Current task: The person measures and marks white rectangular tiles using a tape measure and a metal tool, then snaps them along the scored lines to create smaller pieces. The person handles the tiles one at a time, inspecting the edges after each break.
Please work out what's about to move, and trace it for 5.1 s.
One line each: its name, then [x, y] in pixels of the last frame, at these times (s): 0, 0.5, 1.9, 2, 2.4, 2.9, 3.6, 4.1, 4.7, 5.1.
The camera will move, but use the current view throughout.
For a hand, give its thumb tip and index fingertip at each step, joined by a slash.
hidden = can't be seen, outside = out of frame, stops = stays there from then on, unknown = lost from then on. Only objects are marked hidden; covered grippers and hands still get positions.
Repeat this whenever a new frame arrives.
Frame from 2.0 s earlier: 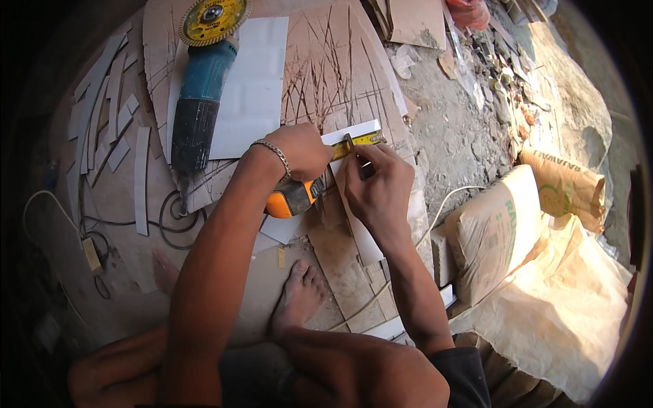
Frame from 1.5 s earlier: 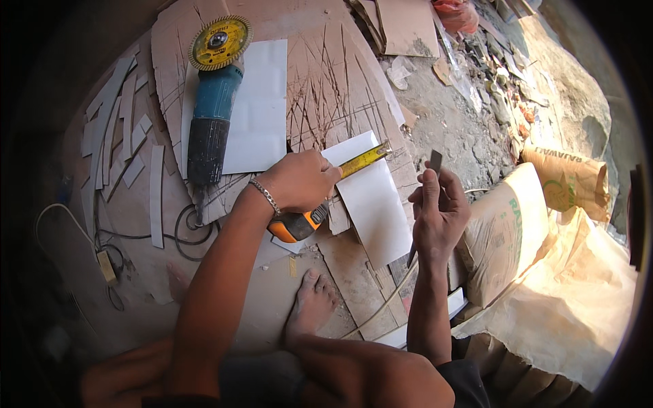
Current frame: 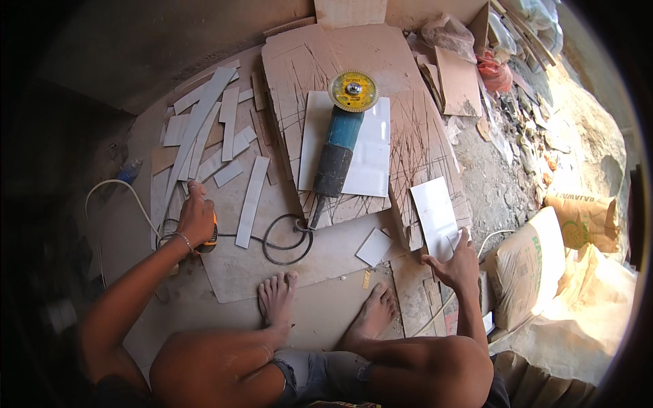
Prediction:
orange and black tape measure: [207, 236] hidden [216, 198] stops
flat metal scoring tool: [449, 248] [446, 233] [432, 243] [428, 228] [423, 229] [521, 133] hidden hidden hidden hidden
white rectangular tile: [437, 218] [435, 200] [428, 218] [418, 205] [419, 203] [425, 213] stops
long tapered white tile strip: [200, 117] [200, 117] [206, 126] [186, 119] [169, 115] [365, 18] [434, 209] [382, 207] [395, 212] [396, 216]
left hand: [212, 204]/[206, 193] [241, 186]/[232, 170] [197, 164]/[182, 153] [178, 160]/[164, 150] [163, 161]/[156, 173] [430, 78]/[404, 102] [467, 131]/[460, 105] [428, 153]/[417, 135] [434, 161]/[427, 142] [421, 161]/[424, 144]
right hand: [426, 259]/[469, 228] [424, 241]/[456, 232] [408, 246]/[451, 244] [400, 236]/[442, 231] [401, 233]/[436, 229] [529, 110]/[490, 117] [417, 248]/[428, 253] [366, 271]/[390, 261] [382, 277]/[408, 260] [384, 279]/[410, 259]

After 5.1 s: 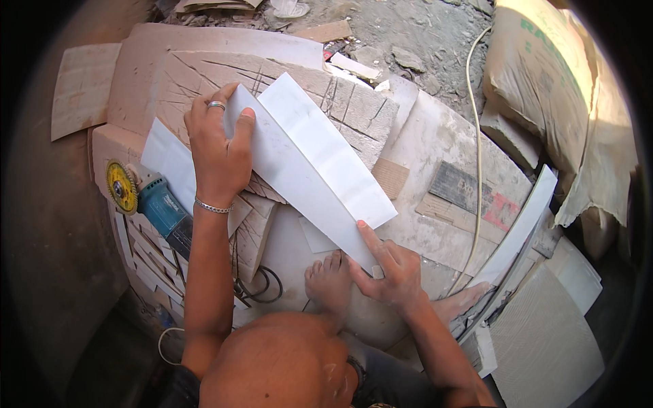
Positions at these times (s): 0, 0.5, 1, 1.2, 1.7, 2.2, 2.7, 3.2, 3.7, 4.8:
white rectangular tile: [329, 149] [329, 149] [329, 149] [329, 149] [329, 149] [329, 149] [329, 149] [329, 149] [329, 149] [315, 125]
long tapered white tile strip: [302, 186] [298, 187] [301, 187] [300, 187] [305, 188] [309, 191] [310, 192] [311, 193] [315, 198] [299, 174]
left hand: [245, 111]/[233, 87] [243, 118]/[230, 93] [247, 122]/[231, 93] [247, 123]/[231, 93] [248, 122]/[231, 92] [251, 119]/[232, 89] [249, 118]/[232, 87] [248, 119]/[227, 88] [267, 134]/[241, 99] [243, 104]/[221, 76]
right hand: [357, 259]/[361, 222] [356, 260]/[357, 224] [355, 261]/[358, 223] [354, 261]/[356, 224] [353, 260]/[357, 221] [355, 259]/[360, 221] [357, 258]/[361, 220] [356, 258]/[360, 219] [357, 260]/[360, 219] [344, 203]/[371, 185]

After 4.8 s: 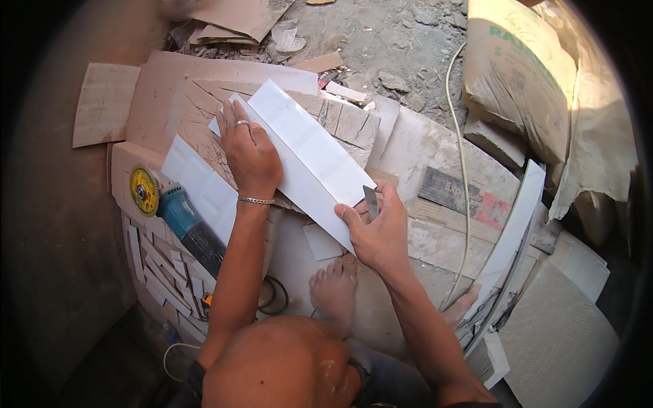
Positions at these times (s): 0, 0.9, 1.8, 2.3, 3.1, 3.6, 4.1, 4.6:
white rectangular tile: [314, 142] [301, 118] stops
long tapered white tile strip: [302, 184] [296, 160] [292, 163] [292, 163] [291, 159] [290, 159] [293, 160] [297, 163]
left hand: [254, 125]/[235, 101] [235, 103]/[213, 88] [240, 109]/[218, 89] [245, 109]/[219, 89] [241, 113]/[216, 94] stops
right hand: [341, 207]/[366, 192] [343, 222]/[357, 182] [347, 224]/[340, 180] [344, 223]/[339, 179] [347, 223]/[338, 180] stops

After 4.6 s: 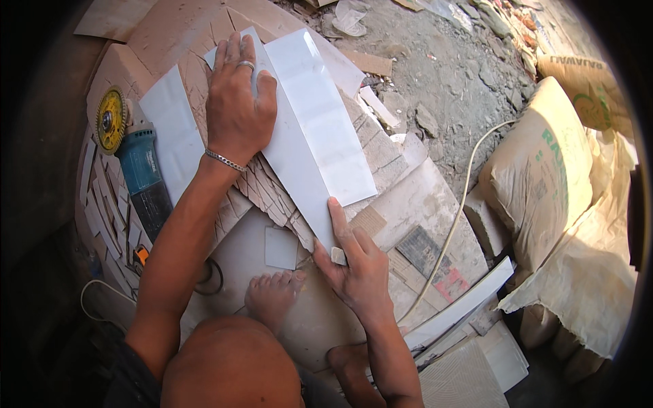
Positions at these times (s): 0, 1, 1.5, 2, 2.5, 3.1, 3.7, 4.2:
flat metal scoring tool: hidden hidden hidden hidden hidden hidden [384, 225] [347, 211]
right hand: [320, 246]/[334, 199] [321, 247]/[335, 199] [320, 247]/[335, 199] [322, 247]/[337, 199] [323, 246]/[338, 199] [323, 243]/[343, 197] [375, 239]/[392, 230] [354, 232]/[359, 218]

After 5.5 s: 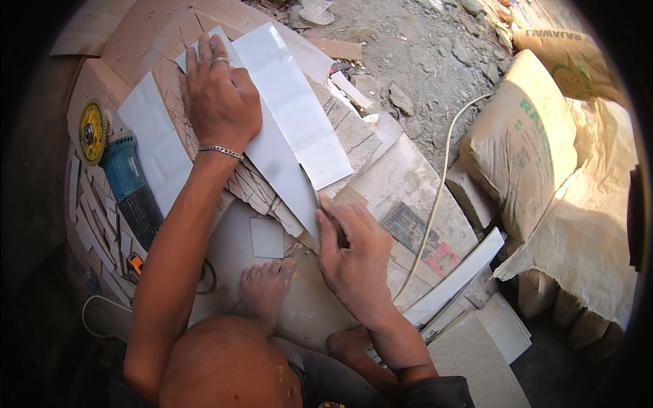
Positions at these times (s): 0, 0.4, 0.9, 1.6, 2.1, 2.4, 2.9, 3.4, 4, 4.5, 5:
flat metal scoring tool: [312, 188] [312, 187] [314, 188] [310, 185] [309, 181] [309, 177] [288, 145] [283, 137] [271, 111] [256, 92] [255, 95]
long tapered white tile strip: [273, 154] [274, 155] [276, 155] [272, 154] [273, 153] [275, 153] [268, 150] [266, 149] [264, 147] [258, 154] [258, 154]
right hand: [324, 216]/[323, 197] [324, 217]/[322, 197] [323, 216]/[323, 197] [322, 215]/[321, 195] [319, 211]/[317, 188] [316, 204]/[314, 181] [304, 172]/[300, 156] [296, 157]/[293, 151] [287, 136]/[281, 132] [273, 110]/[269, 112] [271, 109]/[267, 109]

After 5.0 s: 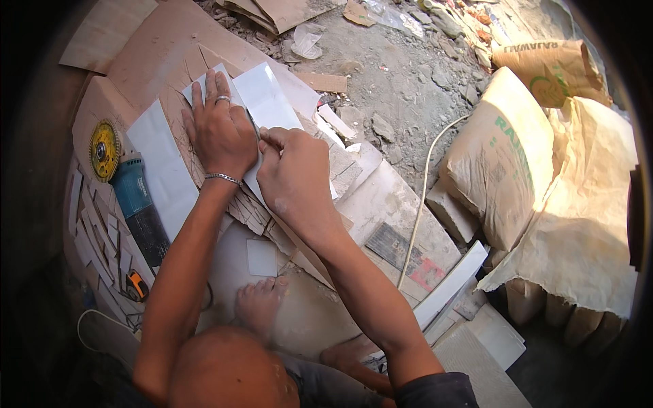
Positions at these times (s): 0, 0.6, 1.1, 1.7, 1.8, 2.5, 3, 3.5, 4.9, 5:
flat metal scoring tool: [255, 129] [248, 107] [244, 101] [238, 89] [239, 89] [273, 150] [316, 191] [307, 211] [295, 199] [300, 208]
long tapered white tile strip: [255, 181] [272, 191] [272, 191] [271, 188] [272, 190] [268, 180] [271, 185] [270, 181] [265, 179] hidden
left hand: [233, 105]/[218, 73] [234, 104]/[220, 73] [244, 103]/[221, 72] [246, 102]/[222, 71] [246, 104]/[222, 71] [237, 101]/[223, 70] [236, 101]/[222, 70] [232, 101]/[220, 70] [230, 98]/[218, 68] unknown
right hand: [269, 141]/[265, 140] [258, 120]/[256, 112] [242, 113]/[252, 107] [242, 101]/[248, 94] [244, 100]/[248, 93] [285, 162]/[285, 153] [328, 211]/[325, 196] [324, 230]/[319, 216] [310, 217]/[307, 203] [313, 219]/[309, 205]

